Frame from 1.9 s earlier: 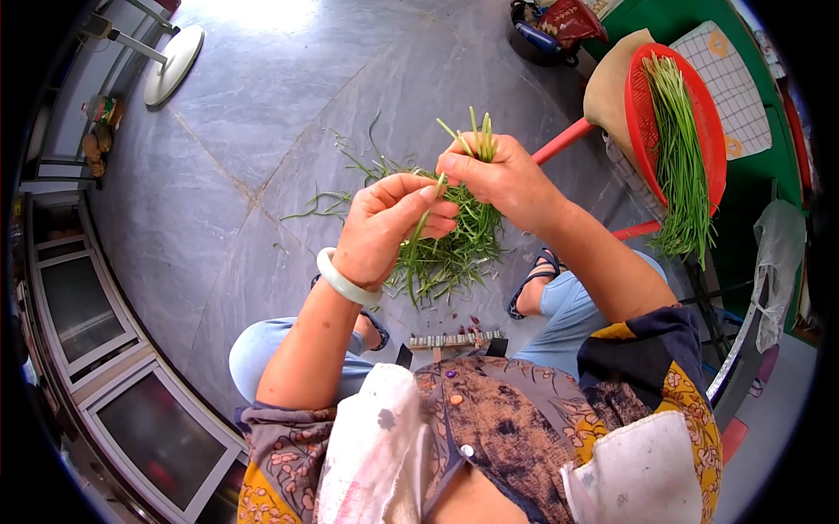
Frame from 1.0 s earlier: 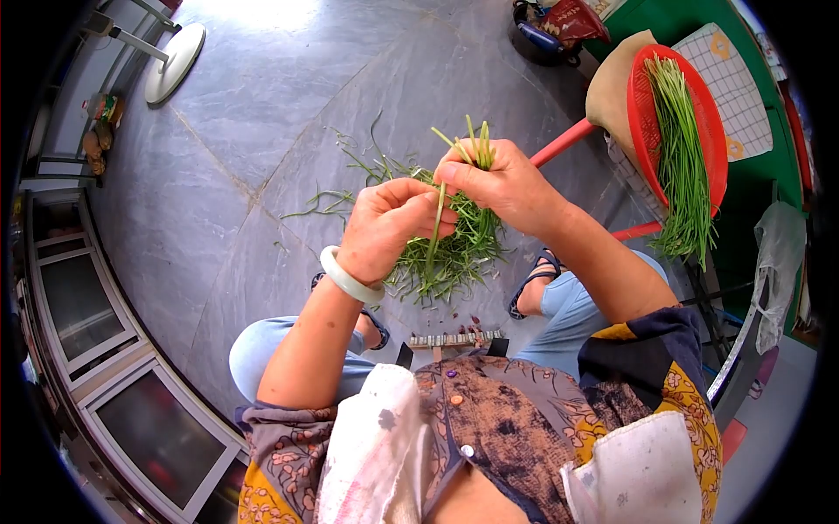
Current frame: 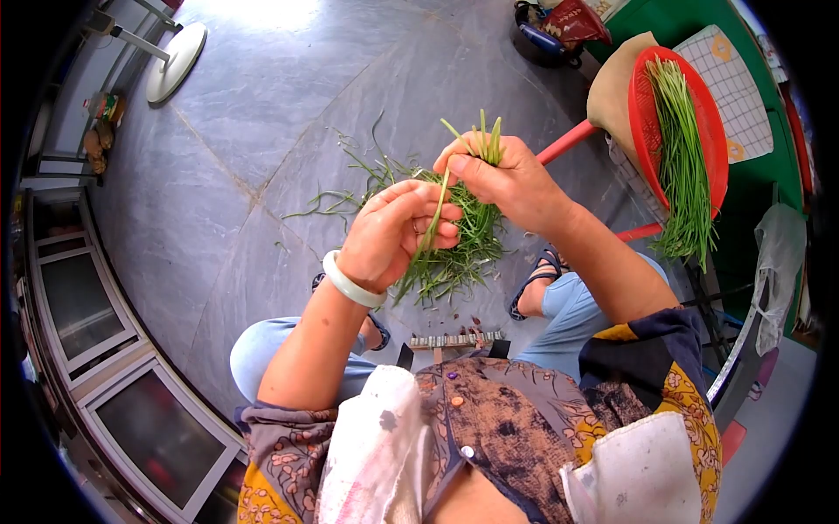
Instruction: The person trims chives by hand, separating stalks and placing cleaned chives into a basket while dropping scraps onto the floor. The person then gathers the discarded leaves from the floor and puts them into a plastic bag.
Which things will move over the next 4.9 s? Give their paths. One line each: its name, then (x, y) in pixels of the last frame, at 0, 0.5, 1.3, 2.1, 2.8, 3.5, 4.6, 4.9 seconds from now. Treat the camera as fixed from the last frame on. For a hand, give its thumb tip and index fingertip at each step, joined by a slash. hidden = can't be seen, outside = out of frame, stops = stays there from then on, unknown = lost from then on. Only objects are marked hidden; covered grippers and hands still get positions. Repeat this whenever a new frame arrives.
small bunch of green chives: (482, 183) (482, 184) (485, 179) (515, 235) (545, 171) (600, 124) (587, 157) (583, 148)
left hand: (424, 194)/(443, 193) (430, 199)/(446, 187) (434, 211)/(451, 210) (462, 243)/(472, 250) (458, 267)/(469, 281) (435, 262)/(439, 257) (439, 212)/(448, 199) (452, 216)/(446, 198)
right hand: (455, 163)/(447, 177) (453, 166)/(442, 180) (464, 137)/(457, 156) (488, 163)/(486, 179) (594, 77)/(573, 87) (703, 75)/(696, 79) (708, 71)/(719, 83) (698, 66)/(714, 86)

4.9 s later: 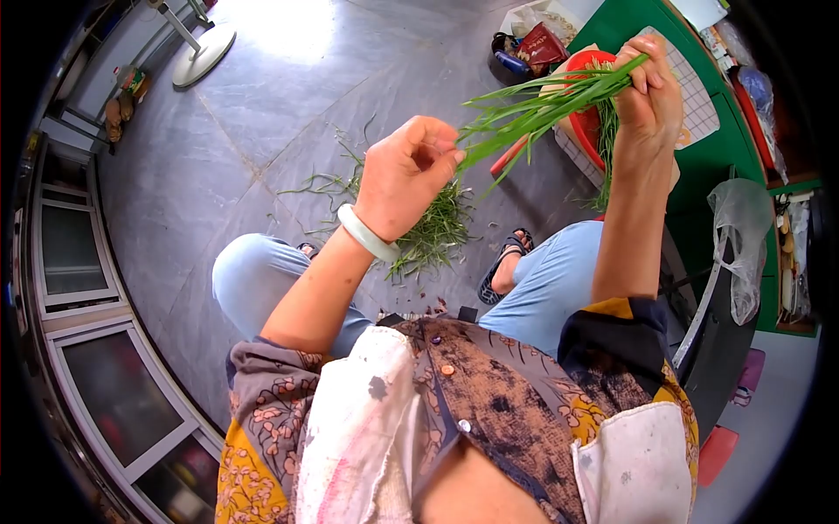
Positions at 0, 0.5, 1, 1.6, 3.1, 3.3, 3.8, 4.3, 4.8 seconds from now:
small bunch of green chives: (557, 101) (550, 102) (546, 96) (543, 91) (533, 77) (536, 75) (524, 76) (521, 79) (506, 94)
left hand: (453, 159)/(449, 142) (458, 166)/(449, 152) (461, 159)/(463, 142) (445, 152)/(447, 150) (433, 173)/(440, 172) (467, 213)/(480, 209) (474, 203)/(476, 203) (445, 160)/(391, 107) (485, 140)/(489, 137)
right hand: (644, 44)/(657, 55) (644, 39)/(639, 41) (632, 34)/(624, 33) (625, 35)/(616, 35) (625, 54)/(617, 53) (625, 56)/(617, 56) (618, 52)/(612, 51) (602, 47)/(594, 44) (572, 36)/(556, 34)

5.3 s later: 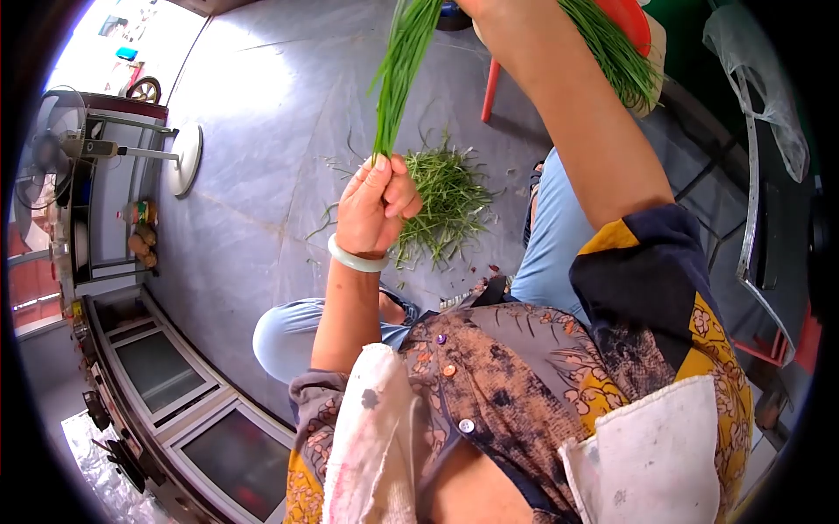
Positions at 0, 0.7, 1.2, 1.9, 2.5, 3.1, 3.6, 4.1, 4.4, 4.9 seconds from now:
small bunch of green chives: (408, 50) (444, 49) (423, 11) (444, 10) outside (363, 191) (356, 192) (404, 45) (397, 121) outside
left hand: (379, 159)/(398, 167) (443, 204)/(434, 225) (450, 224)/(443, 239) (443, 234)/(437, 233) (357, 167)/(349, 144) (366, 162)/(387, 158) (344, 161)/(360, 166) (372, 163)/(374, 143) (273, 129)/(307, 101) (281, 130)/(310, 116)
right hand: outside outside outside outside outside (320, 144)/(345, 152) (333, 148)/(329, 177) (357, 72)/(371, 61) (373, 145)/(375, 131) outside

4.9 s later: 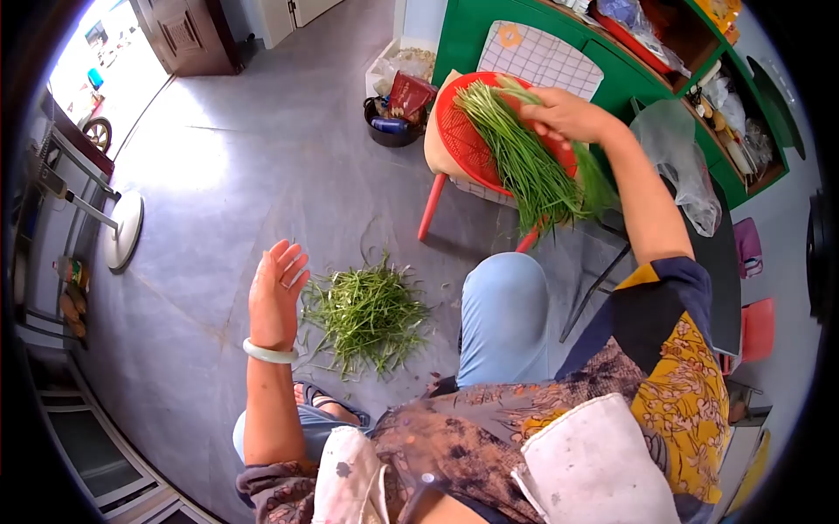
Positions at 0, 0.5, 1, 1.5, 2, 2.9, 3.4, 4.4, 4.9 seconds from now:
small bunch of green chives: (570, 141) (521, 142) hidden hidden hidden hidden hidden hidden hidden
large bundle of cleaned chives: (523, 157) (523, 157) (524, 153) (529, 156) (527, 152) (529, 151) (528, 153) (528, 154) (536, 145)
left hand: (265, 254)/(286, 241) (266, 251)/(280, 243) (284, 263)/(294, 252) (298, 265)/(306, 254) (307, 266)/(314, 258) (312, 270)/(320, 261) (312, 270)/(321, 263) (319, 276)/(326, 266) (321, 280)/(326, 272)
right hand: (525, 112)/(525, 117) (485, 110)/(491, 98) (505, 134)/(524, 110) (524, 115)/(534, 110) (518, 110)/(530, 106) (520, 113)/(524, 103) (506, 109)/(521, 93) (511, 174)/(540, 132) (544, 157)/(546, 130)

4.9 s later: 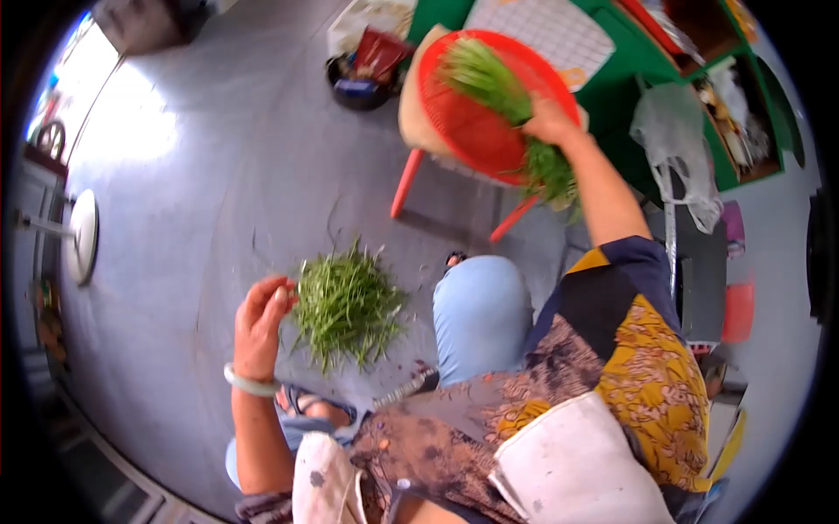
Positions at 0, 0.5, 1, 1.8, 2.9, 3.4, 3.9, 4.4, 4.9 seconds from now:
large bundle of cleaned chives: (520, 114) (526, 120) (613, 179) stops
small dark red scraps: hidden hidden (424, 396) (424, 396) (424, 396) (424, 396) (424, 396) (466, 388) (451, 411)
left hand: (281, 293)/(286, 280) (285, 304)/(288, 291) (223, 370)/(231, 354) (215, 522)/(189, 506) outside outside/(219, 522) (259, 508)/(245, 483) outside outside/(316, 512)
right hand: (527, 126)/(529, 96) (511, 141)/(530, 103) (514, 132)/(518, 134) (484, 284)/(481, 278) (544, 279)/(531, 275) (566, 315)/(555, 311) (481, 353)/(473, 350) (499, 387)/(495, 384) (460, 375)/(455, 376)

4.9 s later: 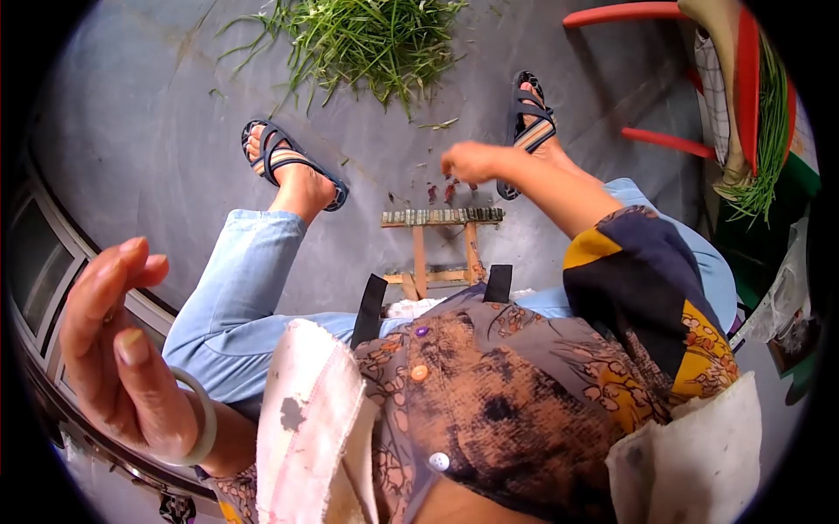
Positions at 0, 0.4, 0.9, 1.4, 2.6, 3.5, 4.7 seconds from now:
small dark red scraps: (450, 191) (445, 182) (426, 60) (426, 60) (392, 63) hidden hidden
left hand: (128, 337)/(118, 259) (144, 311)/(132, 231) (164, 309)/(152, 234) (170, 306)/(149, 233) (217, 300)/(173, 236) (221, 286)/(177, 220) (262, 260)/(248, 201)
right hand: (456, 174)/(447, 174) (465, 196)/(456, 192) (460, 225)/(456, 225) (421, 201)/(400, 198) (415, 87)/(398, 73) (409, 19)/(406, 17) (437, 130)/(434, 132)

